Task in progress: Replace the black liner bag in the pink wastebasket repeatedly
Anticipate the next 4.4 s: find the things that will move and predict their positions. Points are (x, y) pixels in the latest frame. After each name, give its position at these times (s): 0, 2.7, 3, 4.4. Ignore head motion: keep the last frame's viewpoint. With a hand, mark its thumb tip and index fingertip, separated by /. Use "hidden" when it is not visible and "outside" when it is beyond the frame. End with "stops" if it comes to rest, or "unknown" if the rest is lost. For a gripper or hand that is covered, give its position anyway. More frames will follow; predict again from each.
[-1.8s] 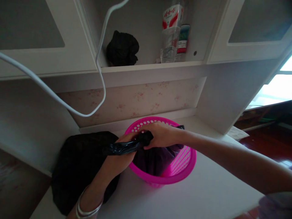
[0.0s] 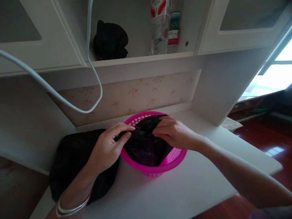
black liner bag with trash: (148, 144) (167, 156) (158, 154) (150, 145)
left hand: (130, 133)/(134, 131) (154, 205)/(170, 196) (145, 196)/(157, 189) (124, 139)/(124, 141)
right hand: (155, 134)/(152, 138) outside (190, 150)/(189, 151) (161, 113)/(164, 113)

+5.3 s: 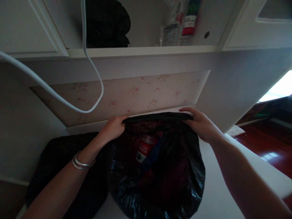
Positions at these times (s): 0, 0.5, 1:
black liner bag with trash: (156, 165) (157, 171) (159, 177)

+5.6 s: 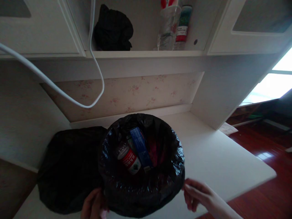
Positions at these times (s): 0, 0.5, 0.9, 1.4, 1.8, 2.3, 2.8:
black liner bag with trash: (141, 164) (141, 163) (139, 163) (141, 154) (140, 145) (138, 145) (137, 148)
right hand: (184, 185)/(182, 192) (170, 169)/(168, 157) (171, 167)/(174, 150) (182, 152)/(176, 135) (180, 129)/(173, 121) (161, 113)/(157, 110) (189, 123)/(192, 123)

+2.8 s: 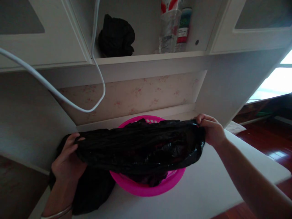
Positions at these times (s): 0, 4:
black liner bag with trash: (144, 149) (153, 176)
left hand: (81, 142)/(79, 136) (77, 141)/(85, 134)
right hand: (194, 123)/(197, 123) (150, 148)/(140, 138)

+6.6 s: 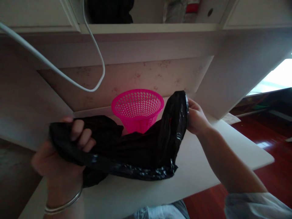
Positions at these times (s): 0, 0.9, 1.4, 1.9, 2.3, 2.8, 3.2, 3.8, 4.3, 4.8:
black liner bag with trash: (141, 152) (148, 156) (152, 156) (149, 153) (147, 157) (148, 158) (148, 155) (148, 157) (150, 152) (149, 150)
left hand: (53, 137)/(69, 122) (172, 195)/(162, 159) (166, 181)/(164, 179) unknown
right hand: (172, 105)/(171, 102) (167, 181)/(165, 183) unknown

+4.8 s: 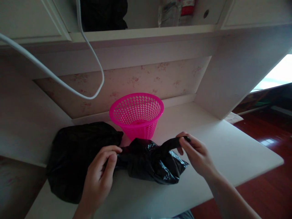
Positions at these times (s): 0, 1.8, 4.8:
black liner bag with trash: (151, 162) (216, 144) hidden
left hand: (114, 154)/(120, 156) (118, 174)/(119, 168) unknown
right hand: (178, 139)/(175, 145) (207, 125)/(214, 125) unknown

